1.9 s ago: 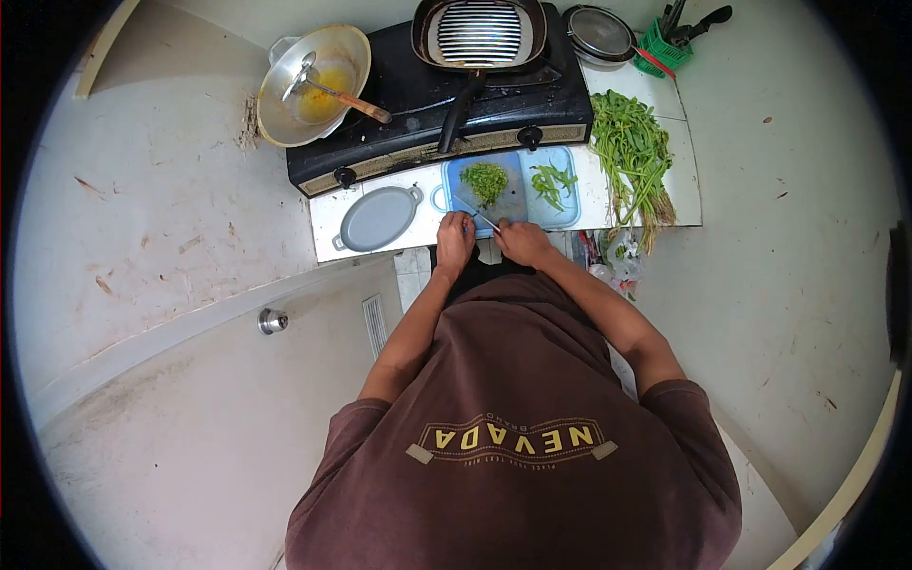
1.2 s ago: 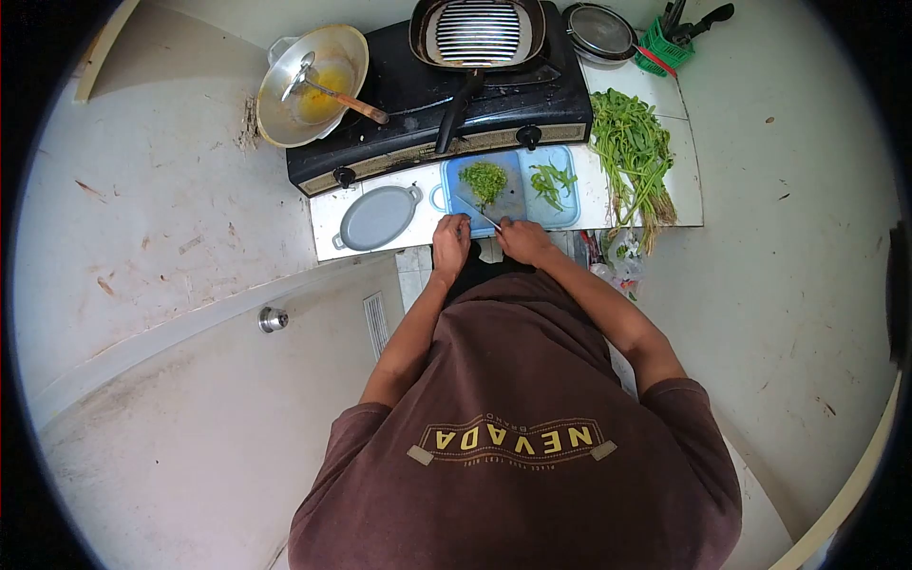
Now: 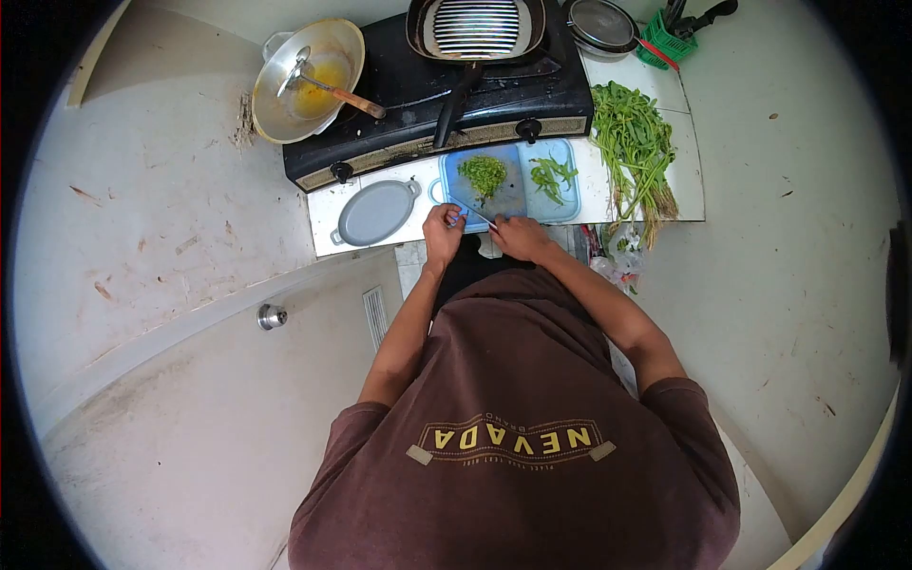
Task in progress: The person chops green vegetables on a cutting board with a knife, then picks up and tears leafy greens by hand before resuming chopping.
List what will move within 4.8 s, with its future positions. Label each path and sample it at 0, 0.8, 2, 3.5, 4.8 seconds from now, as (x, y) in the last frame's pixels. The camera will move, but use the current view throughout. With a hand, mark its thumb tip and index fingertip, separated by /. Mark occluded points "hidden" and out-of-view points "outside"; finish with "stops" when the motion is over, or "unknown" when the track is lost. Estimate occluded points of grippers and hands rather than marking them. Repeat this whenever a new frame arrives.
kitchen knife with red handle: (482, 217) (481, 219) (496, 199) (494, 193) (565, 249)
left hand: (462, 217)/(457, 210) (464, 216)/(441, 215) (458, 204)/(452, 188) (473, 216)/(477, 194) (547, 177)/(553, 172)
right hand: (492, 231)/(503, 227) (492, 233)/(504, 226) (505, 212)/(517, 207) (509, 202)/(517, 192) (560, 261)/(568, 272)

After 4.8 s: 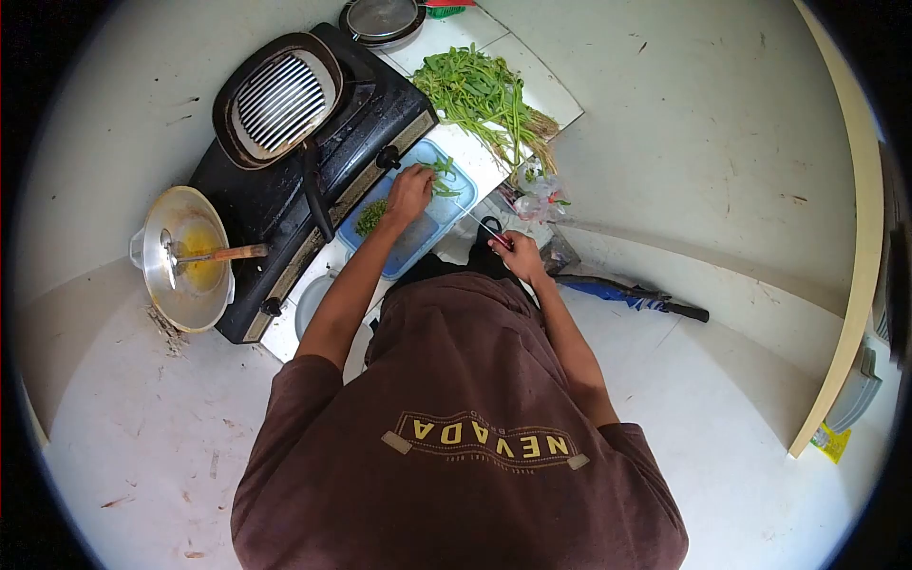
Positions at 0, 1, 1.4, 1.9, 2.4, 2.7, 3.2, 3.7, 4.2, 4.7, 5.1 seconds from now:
kitchen knife with red handle: (487, 229) (510, 220) (513, 214) (490, 151) (469, 155) (468, 150) (461, 154) (452, 165) (443, 165) (402, 199) (414, 232)
small handful of green vegetable pieces: (436, 177) (449, 183) (448, 186) (448, 194) (455, 198) (459, 198) (464, 205) (463, 206) (458, 209) (415, 234) (370, 268)
left hand: (430, 183)/(431, 176) (450, 191)/(452, 181) (447, 180)/(449, 175) (444, 187)/(443, 184) (459, 198)/(458, 196) (459, 196)/(460, 195) (462, 197)/(466, 196) (464, 203)/(466, 203) (456, 201)/(463, 198) (416, 236)/(420, 235) (370, 276)/(369, 273)
right hand: (491, 242)/(503, 244) (514, 232)/(521, 235) (516, 225)/(523, 230) (486, 182)/(495, 190) (467, 186)/(473, 191) (468, 181)/(476, 182) (470, 182)/(481, 181) (472, 192)/(467, 186) (460, 192)/(468, 188) (424, 218)/(432, 212) (436, 239)/(444, 231)

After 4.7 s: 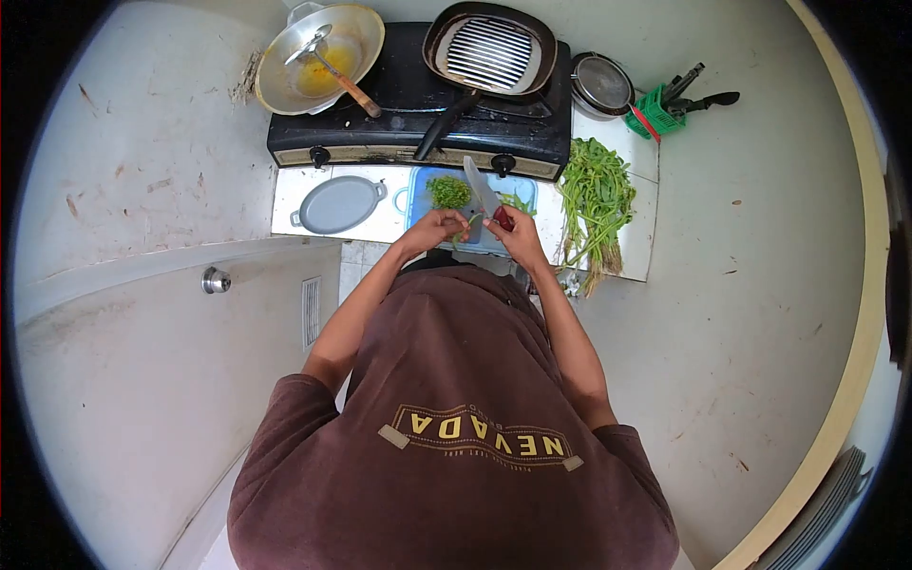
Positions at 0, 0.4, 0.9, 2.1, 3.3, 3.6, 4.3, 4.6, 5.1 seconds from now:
kitchen knife with red handle: (486, 195) (464, 226) (453, 229) (445, 228) stops
small handful of green vegetable pieces: (466, 225) (409, 214) (421, 213) (421, 212) (420, 216) (419, 216) (418, 216) hidden hidden
left hand: (466, 227)/(468, 231) (403, 218)/(405, 216) (416, 216)/(420, 212) stops
right hand: (485, 222)/(493, 225) (473, 246)/(482, 248) (459, 246)/(468, 249) (456, 247)/(466, 240) (447, 247)/(457, 236) (456, 251)/(466, 242) (456, 249)/(465, 241) (449, 251)/(460, 244) (448, 250)/(460, 240)

